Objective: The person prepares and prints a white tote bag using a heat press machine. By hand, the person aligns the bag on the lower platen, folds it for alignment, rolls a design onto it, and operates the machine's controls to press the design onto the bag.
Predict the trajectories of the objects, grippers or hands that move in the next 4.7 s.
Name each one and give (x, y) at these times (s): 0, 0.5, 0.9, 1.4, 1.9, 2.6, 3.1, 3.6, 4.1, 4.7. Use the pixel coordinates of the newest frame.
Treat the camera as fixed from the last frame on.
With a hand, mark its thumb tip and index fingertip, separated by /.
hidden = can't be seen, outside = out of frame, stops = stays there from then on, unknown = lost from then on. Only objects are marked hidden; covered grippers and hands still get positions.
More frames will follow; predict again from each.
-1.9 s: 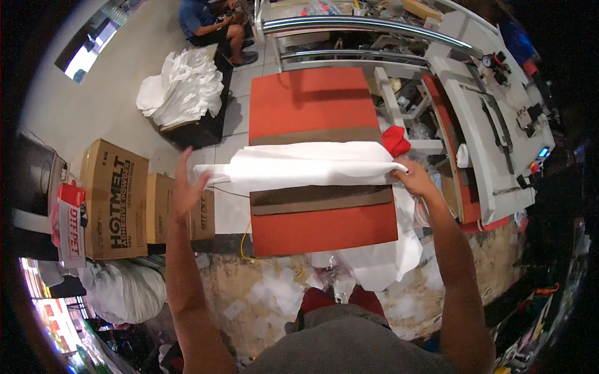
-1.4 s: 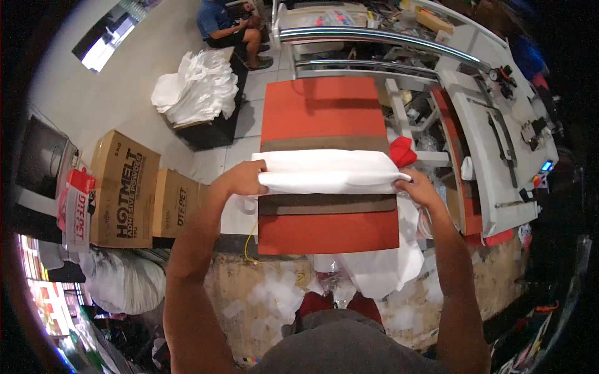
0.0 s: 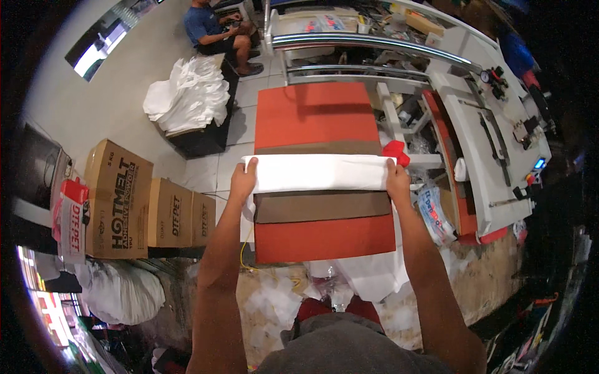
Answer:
white heat press head: (494, 145) (494, 145) (494, 145) (494, 145) (494, 145) (494, 145) (494, 145) (494, 145) (483, 136) (417, 139)
left hand: (255, 158)/(248, 167) (247, 172)/(246, 183) (249, 170)/(249, 175) (251, 170)/(245, 171) (245, 167)/(247, 170) (247, 168)/(248, 170) (245, 168)/(245, 171) (241, 169)/(242, 170) (247, 169)/(248, 169) (249, 164)/(254, 166)
right hand: (390, 160)/(392, 173) (386, 159)/(388, 171) (391, 163)/(396, 165) (391, 168)/(395, 173) (393, 163)/(395, 172) (347, 175)/(352, 156) (372, 179)/(378, 162) (521, 194)/(526, 193) (506, 198)/(511, 195) (428, 216)/(433, 214)

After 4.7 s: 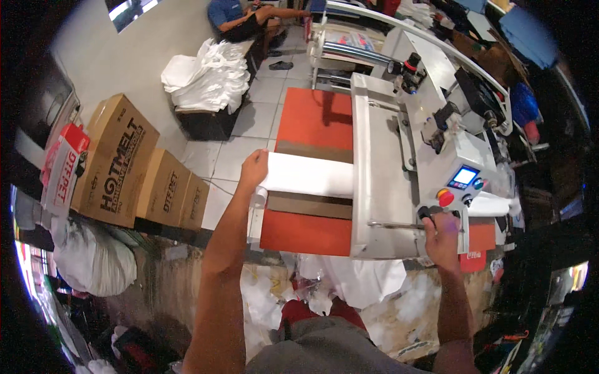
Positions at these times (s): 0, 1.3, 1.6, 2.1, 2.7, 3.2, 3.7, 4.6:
white tote bags: (323, 177) (272, 178) (270, 185) (257, 180) hidden hidden hidden hidden
white heat press head: (426, 154) (349, 139) (348, 141) (358, 143) stops
white tote bags: (491, 205) (491, 205) (491, 205) (491, 205) (491, 205) (510, 231) (508, 231) (540, 222)
left hand: (264, 151)/(267, 155) (271, 151)/(280, 156) (267, 155)/(279, 161) (210, 187)/(213, 182) (331, 307)/(323, 305) (466, 220)/(469, 207) (459, 245)/(463, 229) (444, 257)/(438, 251)
right hand: (426, 222)/(431, 221) (343, 214)/(350, 213) (342, 214)/(348, 212) (351, 252)/(359, 233) (483, 273)/(483, 275) (482, 252)/(480, 250) (484, 250)/(482, 247) (504, 246)/(511, 231)

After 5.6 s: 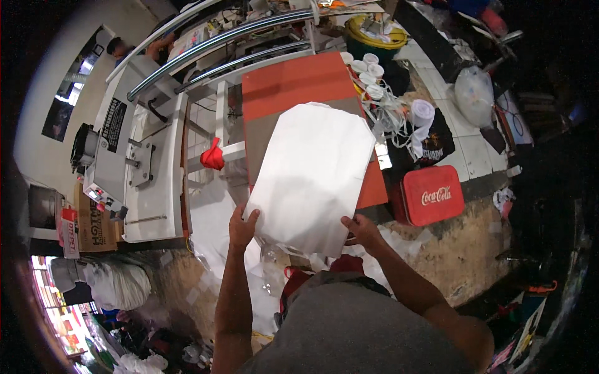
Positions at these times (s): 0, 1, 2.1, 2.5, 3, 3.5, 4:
white tote bags: (311, 178) (316, 175) (280, 163) (316, 186) (314, 180) (317, 184) (319, 183)
left hand: (256, 211)/(250, 206) (265, 215)/(259, 215) (214, 206)/(196, 177) (274, 208)/(264, 199) (303, 215)/(300, 193) (271, 207)/(260, 200) (279, 199)/(269, 200)
right hand: (344, 220)/(345, 223) (365, 163)/(371, 142) (349, 48)/(361, 39) (354, 145)/(367, 131) (344, 181)/(345, 159) (382, 178)/(386, 174) (381, 186)/(376, 183)

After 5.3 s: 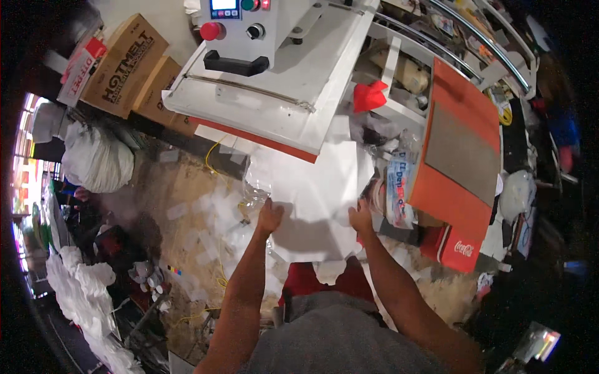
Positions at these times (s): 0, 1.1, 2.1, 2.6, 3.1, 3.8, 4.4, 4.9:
white tote bags: hidden hidden (331, 193) (342, 225) (386, 266) (447, 368) (475, 345) outside
left hand: (284, 208)/(276, 197) (248, 228)/(244, 222) (281, 204)/(299, 201) (313, 212)/(338, 215) (346, 240)/(354, 241) (422, 307)/(424, 270) (476, 306)/(479, 274) (430, 356)/(454, 329)
right hand: (353, 208)/(356, 201) (365, 80)/(365, 75) (353, 240)/(350, 232) (348, 289)/(350, 280) (374, 296)/(376, 292) (483, 328)/(486, 321) (511, 308)/(517, 293) (484, 363)/(495, 339)

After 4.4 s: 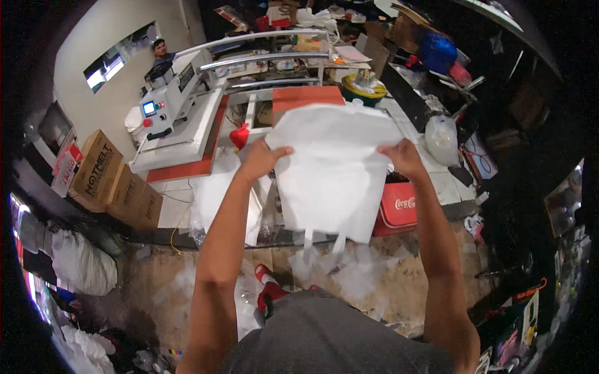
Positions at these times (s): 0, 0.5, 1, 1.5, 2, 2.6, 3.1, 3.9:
white tote bags: (332, 168) (346, 163) (311, 220) (303, 226) (309, 192) (234, 216) (225, 199) (225, 195)
left hand: (300, 150)/(291, 140) (271, 183)/(293, 169) (275, 228)/(273, 212) (271, 250)/(272, 242) (299, 215)/(308, 187) (220, 230)/(218, 233) (215, 221)/(210, 218) (154, 160)/(154, 162)
right hand: (389, 148)/(395, 141) (419, 196)/(407, 175) (353, 225)/(349, 211) (339, 226)/(339, 216) (343, 193)/(332, 189) (277, 215)/(277, 215) (260, 199)/(267, 193) (340, 252)/(343, 250)

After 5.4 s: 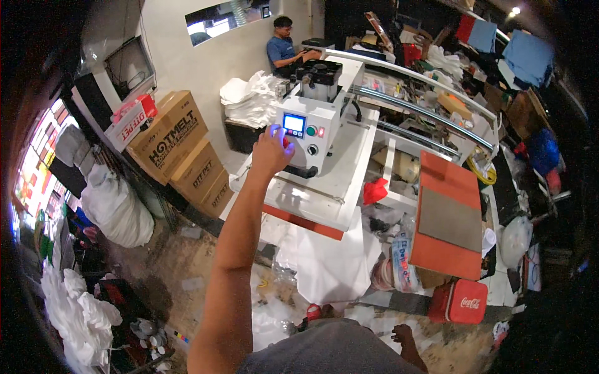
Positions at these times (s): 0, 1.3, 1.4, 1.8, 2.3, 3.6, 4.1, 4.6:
white tote bag: hidden (326, 269) (326, 270) (331, 268) (360, 292) (426, 226) stops
left hand: (290, 147)/(282, 131) (272, 319)/(268, 312) (268, 346)/(265, 341) (264, 325)/(261, 326) (340, 265)/(332, 239) (419, 230)/(417, 221) (419, 230)/(415, 224) (369, 294)/(367, 296)
right hand: (394, 328)/(394, 328) (345, 265)/(362, 261) (347, 265)/(365, 261) (366, 261)/(372, 260) (416, 268)/(423, 256) (465, 242)/(467, 238) (467, 242)/(469, 239) (439, 300)/(438, 299)

